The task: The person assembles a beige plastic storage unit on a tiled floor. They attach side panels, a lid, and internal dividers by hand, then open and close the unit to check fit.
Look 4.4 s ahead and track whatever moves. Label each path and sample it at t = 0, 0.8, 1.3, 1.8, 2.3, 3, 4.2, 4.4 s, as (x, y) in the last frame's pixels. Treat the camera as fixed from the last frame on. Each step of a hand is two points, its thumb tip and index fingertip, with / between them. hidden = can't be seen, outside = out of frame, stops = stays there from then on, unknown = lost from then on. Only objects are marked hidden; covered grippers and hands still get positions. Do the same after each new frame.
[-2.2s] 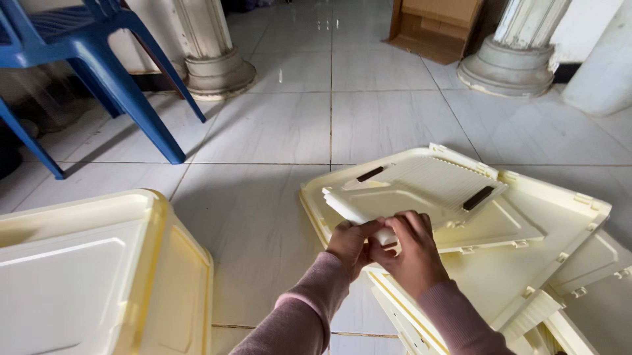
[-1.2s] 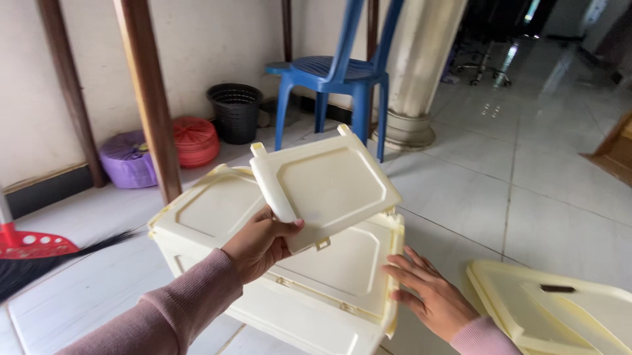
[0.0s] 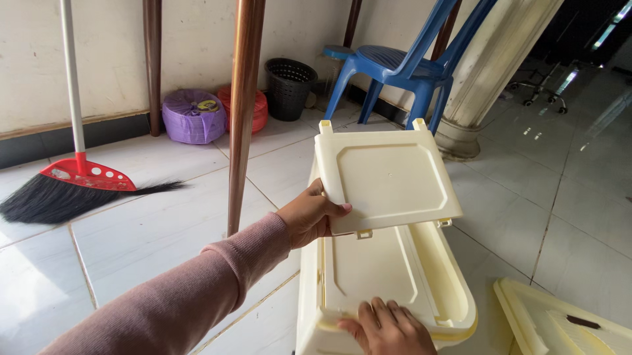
cream plastic side panel: (387, 179) (405, 230) (401, 233) (394, 238) (396, 229) (405, 247) (391, 251) (374, 246)
cream plastic storage unit: (380, 271) (377, 297) (377, 297) (377, 297) (377, 297) (377, 297) (390, 267) (377, 260)
left hand: (349, 206)/(344, 184) (350, 235)/(356, 209) (351, 236)/(357, 212) (351, 239)/(357, 218) (346, 241)/(355, 220) (340, 230)/(354, 214) (347, 222)/(340, 239) (336, 209)/(321, 219)
right hand: (352, 327)/(373, 315) (460, 280)/(455, 275) (457, 273)/(472, 261) (438, 223)/(443, 214) (385, 233)/(391, 218) (339, 200)/(336, 196) (441, 291)/(447, 294) (408, 308)/(419, 295)

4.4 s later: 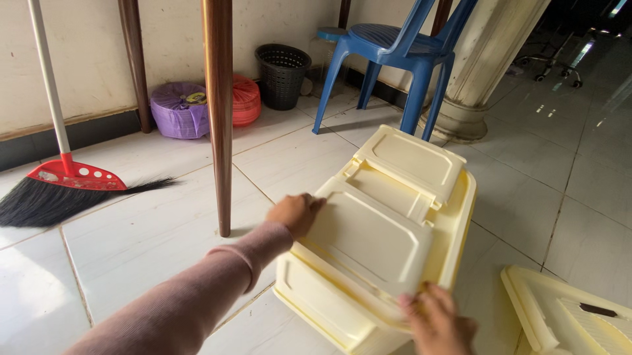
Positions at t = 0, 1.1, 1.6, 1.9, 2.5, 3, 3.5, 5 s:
cream plastic side panel: (367, 237) (448, 247) (466, 207) (540, 229) (553, 225) (553, 225) (553, 225) hidden
cream plastic storage unit: (370, 251) (362, 277) (365, 262) stops
cream plastic side panel: (412, 163) (292, 199) (316, 136) (272, 132) (281, 135) (280, 128) (279, 130) (298, 147)
long cream plastic back panel: (387, 192) (387, 192) (387, 192) (387, 192) (387, 192) (386, 212) (389, 196) (459, 175)
left hand: (324, 200)/(311, 212) (330, 271)/(335, 245) (306, 170)/(333, 147) (246, 118)/(254, 94) (352, 268)/(370, 216) (271, 168)/(287, 139) (259, 164)/(250, 151) (280, 183)/(272, 175)
right hand: (402, 300)/(416, 287) (404, 306)/(425, 253) (459, 258)/(485, 229) (566, 259)/(605, 225) (414, 288)/(420, 242) (423, 280)/(435, 240) (445, 246)/(461, 241) (541, 177)/(543, 181)

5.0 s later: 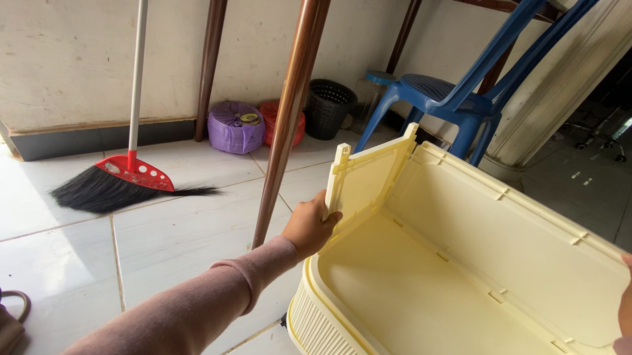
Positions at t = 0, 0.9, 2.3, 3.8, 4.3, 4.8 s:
cream plastic side panel: (367, 185) (387, 193) (390, 194) (385, 191) (384, 191) (391, 195)
long cream plastic back panel: (509, 237) (523, 275) (481, 264) (491, 285) (486, 277) (486, 277)
left hand: (342, 214)/(334, 205) (430, 189)/(446, 150) (441, 188)/(451, 176) (446, 198)/(455, 180) (452, 183)/(458, 181) (455, 182)/(460, 182)
right hand: (604, 257)/(605, 262) (584, 235)/(601, 248) (485, 211)/(499, 216) (492, 208)/(509, 230) (488, 149)/(519, 121) (552, 87)/(570, 77)

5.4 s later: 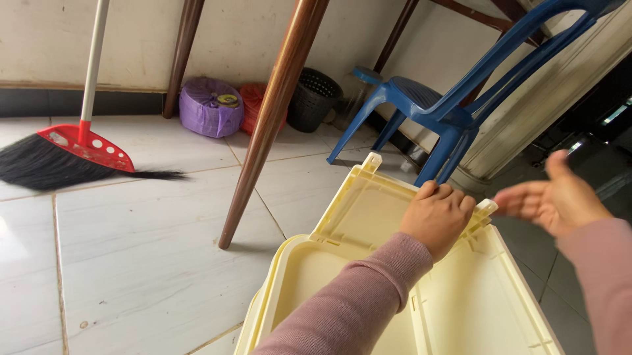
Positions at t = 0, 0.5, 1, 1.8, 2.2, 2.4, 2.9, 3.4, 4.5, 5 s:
cream plastic side panel: hidden hidden hidden hidden hidden hidden hidden hidden (549, 316) outside
cream plastic storage unit: (390, 320) (390, 320) (390, 320) (390, 320) (390, 320) (390, 320) (390, 320) (389, 308) (339, 311) (339, 311)
cream plastic side panel: (385, 212) (387, 219) (388, 217) (392, 213) (388, 210) (389, 213) (386, 214) (372, 198) (284, 198) (284, 198)
long cream plastic back panel: (476, 301) (476, 298) (477, 301) (481, 300) (481, 300) (481, 297) (474, 298) (477, 299) (412, 213) (408, 218)
left hand: (458, 209)/(459, 207) (459, 215)/(458, 214) (468, 214)/(464, 214) (466, 214)/(467, 211) (467, 211)/(465, 211) (464, 211)/(464, 210) (464, 213)/(465, 212) (426, 195)/(434, 169) (392, 153)/(400, 102) (460, 217)/(434, 188)
right hand: (545, 153)/(501, 195) (540, 152)/(491, 195) (511, 178)/(482, 218) (532, 162)/(479, 202) (539, 150)/(482, 190) (536, 157)/(480, 204) (491, 173)/(460, 206) (462, 256)/(481, 200) (565, 289)/(575, 277) (598, 310)/(585, 294)

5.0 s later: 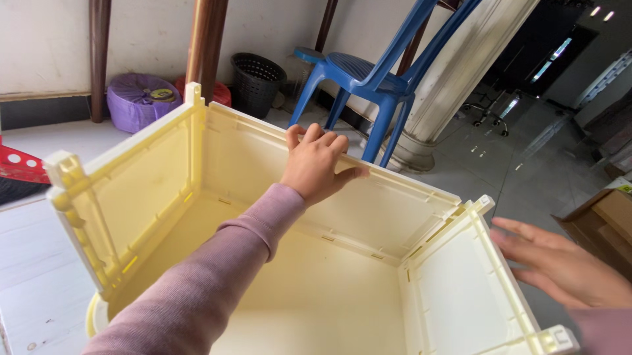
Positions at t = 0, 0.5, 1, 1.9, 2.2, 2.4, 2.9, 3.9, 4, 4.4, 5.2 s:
cream plastic side panel: (469, 291) (473, 308) (467, 302) (460, 300) (457, 297) (454, 301) (454, 301) (456, 307) (459, 309) (442, 297) (442, 297)
left hand: (369, 178)/(344, 154) (422, 217)/(412, 182) (422, 217)/(413, 179) (422, 222)/(410, 188) (423, 221)/(414, 188) (422, 221)/(410, 189) (424, 226)/(414, 190) (428, 233)/(421, 199) (429, 238)/(419, 199) (427, 235)/(418, 198) (431, 233)/(423, 197)
right hand: (493, 238)/(489, 226) (490, 229)/(475, 232) (564, 208)/(506, 206) (556, 192)/(495, 179) (527, 194)/(492, 175) (603, 209)/(545, 187) (574, 213)/(527, 194) (521, 209)/(485, 191) (528, 218)/(491, 201) (534, 202)/(497, 191) (475, 149)/(479, 143)

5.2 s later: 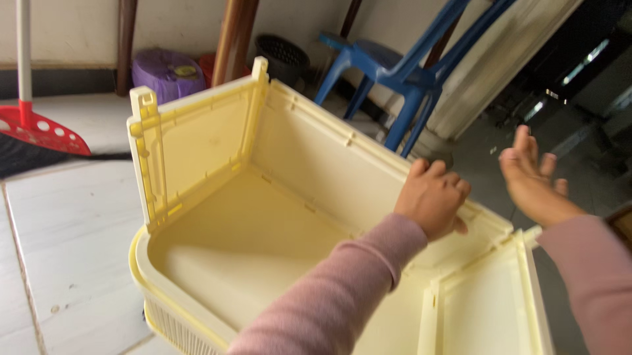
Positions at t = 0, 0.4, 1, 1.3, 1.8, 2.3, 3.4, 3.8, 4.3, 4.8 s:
cream plastic side panel: (486, 306) (486, 306) (486, 306) (486, 306) hidden hidden (476, 291) (507, 274) (530, 266) (530, 266)
cream plastic storage unit: (296, 266) (296, 266) (296, 266) (296, 266) (296, 266) (296, 266) (311, 270) (343, 272) (368, 255) (368, 255)
cream plastic side panel: (199, 148) (199, 148) (199, 148) (199, 148) (199, 148) (199, 148) (222, 151) (252, 156) (240, 127) (240, 127)
long cream plastic back panel: (360, 177) (368, 174) (360, 192) (376, 202) (370, 210) (357, 197) (384, 170) stops
left hand: (466, 233)/(461, 196) (463, 231)/(460, 188) (391, 227)/(395, 156) (358, 160)/(337, 106) (297, 141)/(310, 111) (300, 154)/(313, 117) (219, 81)/(256, 116) (272, 107)/(288, 119) (472, 164)/(461, 170) outside
right hand: (516, 152)/(520, 147) (497, 142)/(506, 127) (427, 142)/(440, 113) (419, 64)/(442, 42) (338, 95)/(365, 66) (283, 40)/(309, 48) (497, 245)/(505, 215) (573, 270)/(529, 256) outside outside

